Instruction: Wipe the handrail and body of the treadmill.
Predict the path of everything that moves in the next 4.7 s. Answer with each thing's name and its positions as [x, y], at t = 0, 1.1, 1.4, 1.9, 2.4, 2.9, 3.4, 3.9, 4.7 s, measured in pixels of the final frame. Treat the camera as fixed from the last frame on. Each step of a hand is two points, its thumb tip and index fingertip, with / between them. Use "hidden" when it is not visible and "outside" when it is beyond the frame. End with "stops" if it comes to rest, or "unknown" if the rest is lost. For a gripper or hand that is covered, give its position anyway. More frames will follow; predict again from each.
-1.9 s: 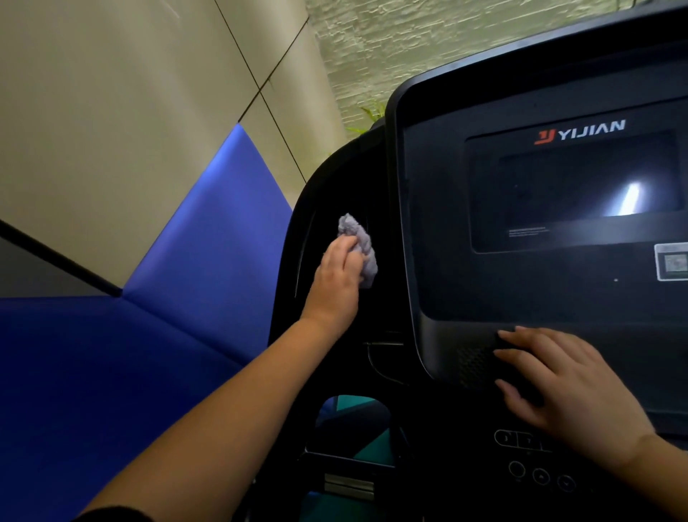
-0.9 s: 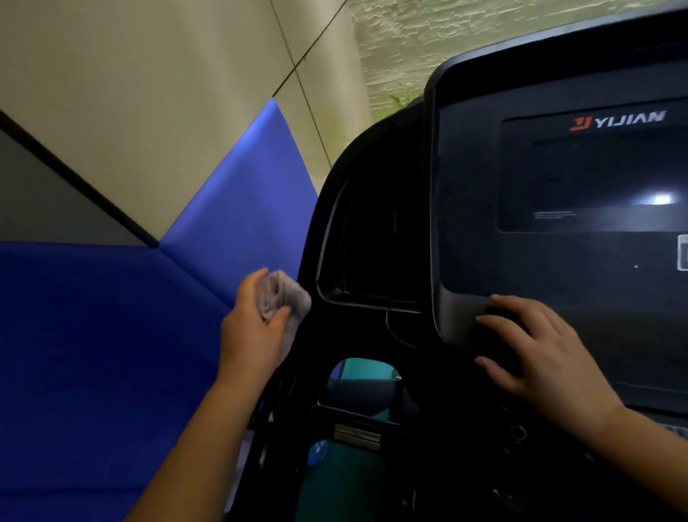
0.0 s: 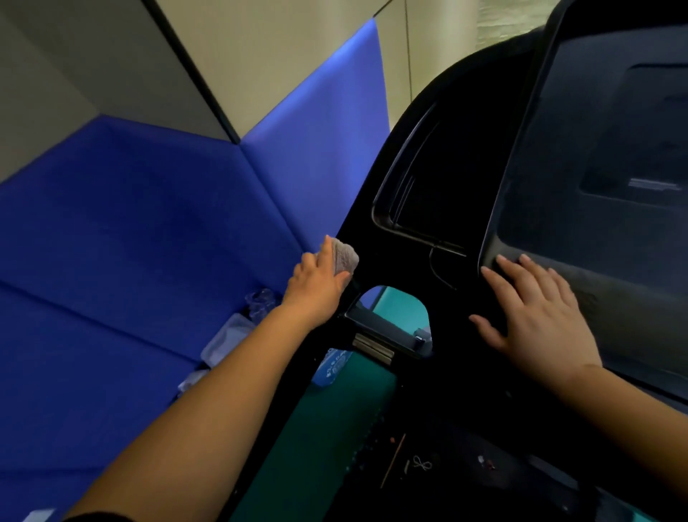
small grey cleaning cloth: [342, 258] [248, 412] [232, 435] outside [204, 474] [225, 450] [293, 339] [332, 285] [339, 324]
left hand: [346, 270]/[324, 235] [271, 401]/[238, 371] [243, 450]/[219, 408] outside/[146, 518] [230, 478]/[209, 438] [235, 469]/[220, 423] [301, 350]/[288, 312] [338, 289]/[322, 253] [374, 330]/[374, 314]
right hand: [477, 316]/[492, 271] [440, 409]/[444, 361] [432, 408]/[434, 364] [440, 413]/[435, 364] [441, 409]/[435, 363] [441, 406]/[435, 364] [479, 403]/[480, 356] [481, 398]/[480, 354] [481, 397]/[479, 354]

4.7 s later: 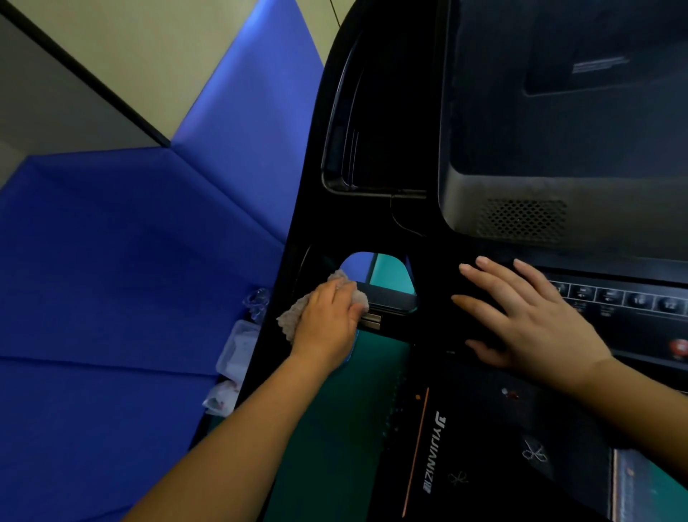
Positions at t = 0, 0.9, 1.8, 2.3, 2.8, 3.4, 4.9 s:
small grey cleaning cloth: [320, 303] [397, 309] [352, 295] [376, 308] [341, 312] [387, 327] [304, 362]
left hand: [357, 300]/[354, 284] [414, 310]/[412, 304] [359, 301]/[354, 285] [396, 314]/[372, 293] [351, 311]/[336, 319] [395, 324]/[390, 330] [286, 395]/[292, 375]

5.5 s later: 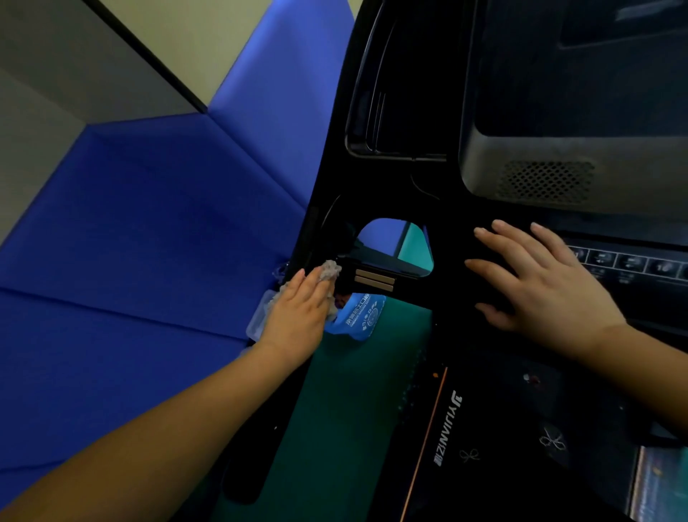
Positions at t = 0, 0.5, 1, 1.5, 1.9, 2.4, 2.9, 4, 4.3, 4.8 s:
small grey cleaning cloth: [325, 280] [328, 288] [280, 342] [274, 333] [254, 405] [294, 468] [298, 416] [297, 409] [269, 479] [262, 472]
left hand: [321, 310]/[332, 276] [312, 323]/[329, 303] [275, 388]/[291, 337] [284, 359]/[271, 314] [257, 406]/[242, 392] [224, 451]/[217, 423] [221, 454]/[230, 423] [225, 449]/[228, 418] [219, 462]/[231, 423] [226, 449]/[233, 427]
right hand: [484, 302]/[477, 260] [485, 304]/[477, 261] [487, 308]/[476, 264] [490, 309]/[479, 266] [343, 416]/[333, 391] [290, 461]/[303, 423] [296, 421]/[322, 396] [292, 409]/[308, 381] [262, 480]/[275, 444] [257, 479]/[257, 448]

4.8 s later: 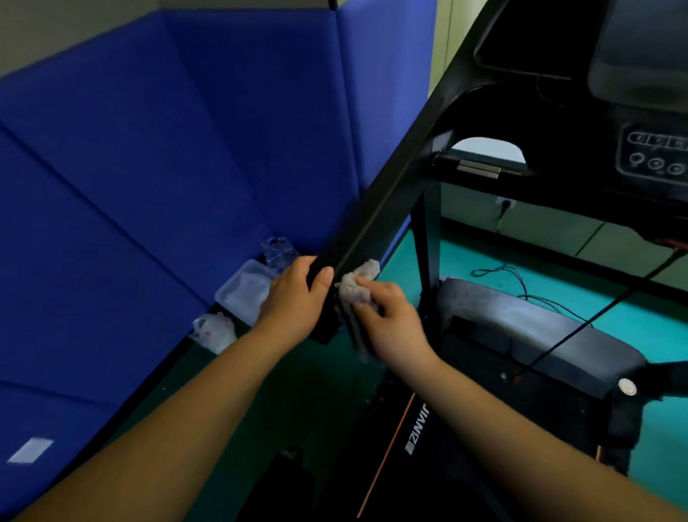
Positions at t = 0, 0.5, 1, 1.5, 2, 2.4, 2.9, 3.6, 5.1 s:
small grey cleaning cloth: [357, 299] [251, 237] [289, 281] [301, 290] [301, 323] [308, 317] [305, 276] [336, 233] [396, 162]
left hand: [327, 265]/[321, 262] [238, 213]/[278, 220] [282, 268]/[295, 268] [296, 290]/[310, 291] [312, 341]/[300, 323] [315, 333]/[312, 311] [295, 281]/[318, 266] [329, 253]/[337, 228] [392, 168]/[405, 157]
right hand: [354, 302]/[355, 276] [239, 227]/[247, 241] [335, 247]/[347, 242] [334, 248]/[342, 243] [336, 254]/[345, 244] [333, 252]/[345, 243] [345, 250]/[348, 243] [350, 238]/[361, 234] [335, 225]/[356, 226]

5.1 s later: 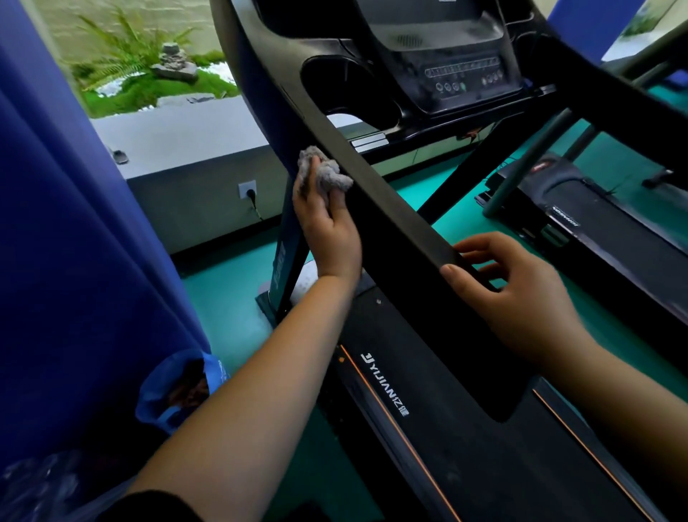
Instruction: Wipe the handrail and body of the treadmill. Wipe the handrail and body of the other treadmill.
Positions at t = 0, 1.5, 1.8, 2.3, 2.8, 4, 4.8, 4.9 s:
small grey cleaning cloth: [324, 174] [335, 235] [389, 304] [487, 419] [485, 476] outside outside outside
left hand: [339, 182]/[324, 165] [344, 236]/[341, 227] [399, 301]/[384, 288] [479, 406]/[483, 385] [490, 466]/[495, 443] outside outside unknown
right hand: [443, 270]/[451, 251] [447, 268]/[453, 255] [450, 266]/[453, 255] [455, 264]/[455, 251] [589, 430]/[594, 419] unknown

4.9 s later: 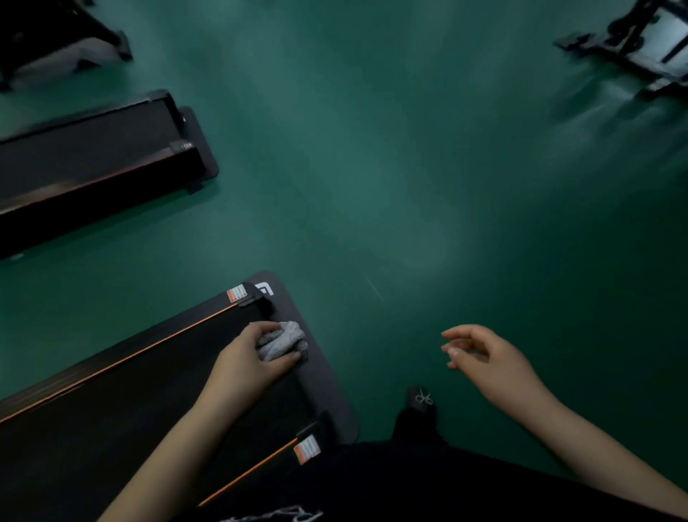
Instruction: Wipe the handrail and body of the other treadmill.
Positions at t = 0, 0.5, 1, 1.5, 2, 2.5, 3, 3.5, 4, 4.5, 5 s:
small grey cleaning cloth: [283, 341] [313, 249] [204, 156] [111, 116] outside outside outside outside outside outside outside
left hand: [299, 357]/[284, 328] [332, 258]/[316, 239] [216, 154]/[200, 151] [122, 111]/[107, 114] [8, 93]/outside outside outside outside outside outside outside
right hand: [448, 351]/[442, 341] [449, 211]/[441, 207] [311, 116]/[303, 111] [187, 70]/[181, 67] [42, 39]/[36, 39] outside outside outside outside outside outside

